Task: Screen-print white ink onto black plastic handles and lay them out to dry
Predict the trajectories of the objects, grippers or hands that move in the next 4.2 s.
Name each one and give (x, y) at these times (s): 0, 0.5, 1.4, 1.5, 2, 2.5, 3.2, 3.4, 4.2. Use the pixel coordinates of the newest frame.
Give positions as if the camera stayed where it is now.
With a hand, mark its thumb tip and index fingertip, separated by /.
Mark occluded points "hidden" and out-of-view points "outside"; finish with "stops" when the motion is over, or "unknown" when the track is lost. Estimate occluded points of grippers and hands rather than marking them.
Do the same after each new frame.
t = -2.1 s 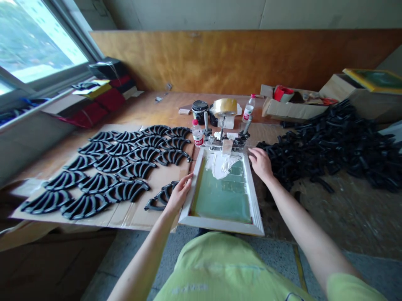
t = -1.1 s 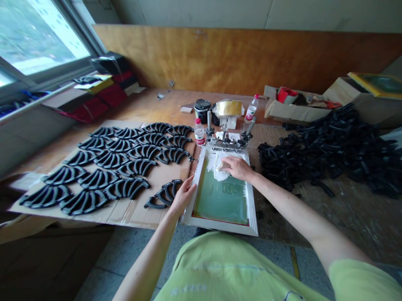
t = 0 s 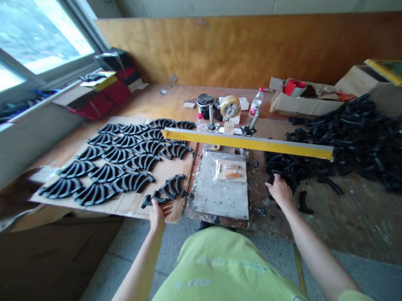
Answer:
screen printing frame with green mesh: (239, 142) (239, 142) (239, 142) (239, 142) (239, 142) (239, 142) (244, 146) (228, 181) (224, 184)
small wooden squeegee: (229, 128) (229, 128) (229, 128) (229, 128) (229, 128) (229, 128) (229, 128) (229, 128) (221, 169)
bunch of black plastic handles: (171, 188) (171, 188) (149, 190) (149, 190) (151, 187) (157, 165) (165, 168) stops
black plastic handle: (153, 201) (154, 202) (151, 202) (151, 202) (152, 198) (152, 171) hidden hidden hidden
black plastic handle: (271, 179) (247, 169) (229, 169) stops
left hand: (158, 199)/(170, 200) (159, 199)/(161, 204) (166, 200)/(166, 201) (167, 200)/(166, 200) (169, 194)/(167, 194) (166, 173)/(164, 169) (184, 135)/(196, 134) (187, 161)/(197, 163) (199, 179)/(198, 174)
right hand: (265, 182)/(271, 176) (249, 172)/(248, 168) (172, 194)/(175, 188) (174, 192)/(176, 188) (176, 191)/(176, 189) (173, 175)/(174, 166) (224, 187)/(219, 181) (258, 167)/(254, 162) (228, 172)/(224, 173)

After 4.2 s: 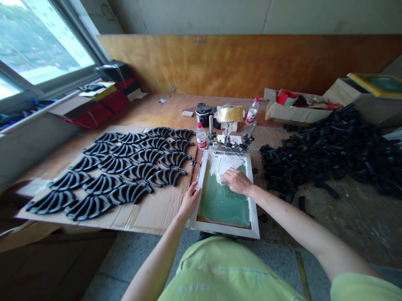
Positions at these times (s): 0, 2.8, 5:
screen printing frame with green mesh: (225, 192) (226, 192) (239, 150)
small wooden squeegee: (222, 177) (229, 145) (229, 145)
left hand: (201, 188)/(199, 182) (191, 180)/(198, 181) (187, 148)/(197, 147)
right hand: (230, 180)/(226, 181) (250, 177)/(246, 177) (243, 174)/(242, 171)

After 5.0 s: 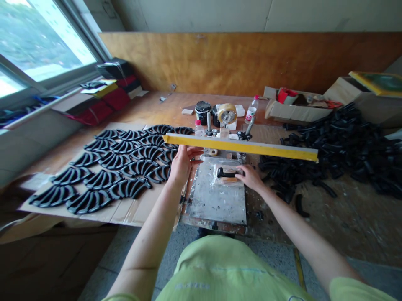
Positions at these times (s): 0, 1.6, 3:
screen printing frame with green mesh: (236, 146) (229, 180) (225, 186)
small wooden squeegee: (224, 133) (224, 133) (228, 144)
black plastic handle: (227, 174) (161, 206) (161, 206)
left hand: (183, 143)/(194, 142) (180, 161)/(194, 163) (185, 171)/(192, 170)
right hand: (240, 171)/(239, 168) (250, 165)/(246, 160) (236, 141)/(238, 130)

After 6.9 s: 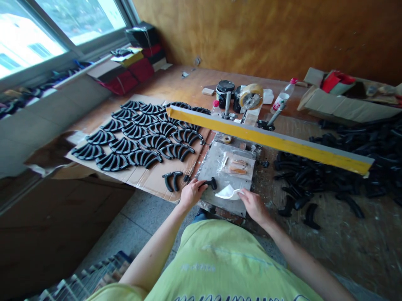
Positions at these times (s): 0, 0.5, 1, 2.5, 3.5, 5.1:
screen printing frame with green mesh: (251, 136) (251, 136) (251, 136) (239, 160) (225, 176) (245, 135)
small wooden squeegee: (248, 125) (248, 125) (248, 125) (248, 125) (228, 166) (248, 123)
black plastic handle: hidden hidden (282, 149) hidden hidden (158, 183)
white tissue: (228, 193) (282, 139) hidden hidden hidden hidden
left hand: (206, 185)/(206, 182) (204, 185)/(204, 184) (203, 186)/(203, 189) (189, 134)/(202, 136) (203, 168)/(204, 162) (164, 178)/(165, 187)
right hand: (240, 195)/(235, 194) (282, 135)/(281, 134) (278, 152)/(279, 147) (265, 161)/(262, 159) (234, 169)/(230, 170) (303, 182)/(312, 173)

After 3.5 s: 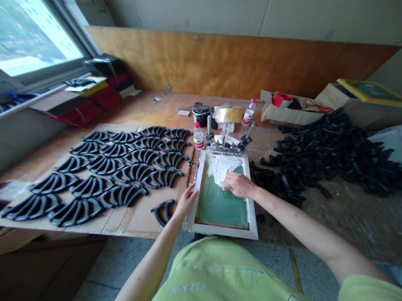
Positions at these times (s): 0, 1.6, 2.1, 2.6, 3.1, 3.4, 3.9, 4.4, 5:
screen printing frame with green mesh: (223, 194) (239, 156) (239, 156) (233, 192) (224, 193) (224, 194) (227, 196) (243, 158) (243, 158)
small wooden squeegee: (223, 183) (234, 143) (234, 143) (234, 143) (224, 165) (225, 181) (227, 156) (229, 142) (229, 142)
black plastic handle: hidden (152, 222) (153, 218) (155, 214) stops
black plastic handle: hidden (287, 176) (235, 178) hidden hidden hidden hidden (228, 177) (143, 226)
left hand: (198, 190)/(196, 184) (155, 214)/(157, 224) (173, 172)/(178, 177) (185, 175)/(194, 173) (197, 195)/(195, 188) (197, 195)/(196, 188) (195, 190)/(193, 183) (193, 157)/(198, 156) (150, 219)/(153, 228)
right hand: (228, 184)/(225, 186) (284, 180)/(287, 170) (238, 180)/(234, 177) unknown

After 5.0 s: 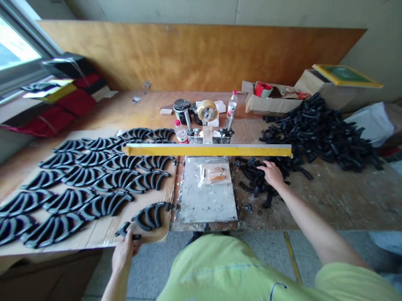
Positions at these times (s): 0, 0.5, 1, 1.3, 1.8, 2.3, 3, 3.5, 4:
screen printing frame with green mesh: (207, 150) (207, 150) (205, 186) (207, 189) (208, 189) (205, 193) (211, 149) stops
small wooden squeegee: (208, 135) (208, 135) (208, 135) (204, 151) (207, 175) (205, 148) (206, 131) stops
black plastic handle: (128, 233) (129, 228) (131, 224) stops
black plastic handle: (261, 166) (214, 173) hidden hidden hidden hidden (188, 190) (121, 234) (123, 233)
black plastic handle: hidden hidden hidden hidden hidden hidden hidden (246, 181) (212, 173)
right hand: (267, 171)/(257, 167) (219, 176)/(215, 174) unknown

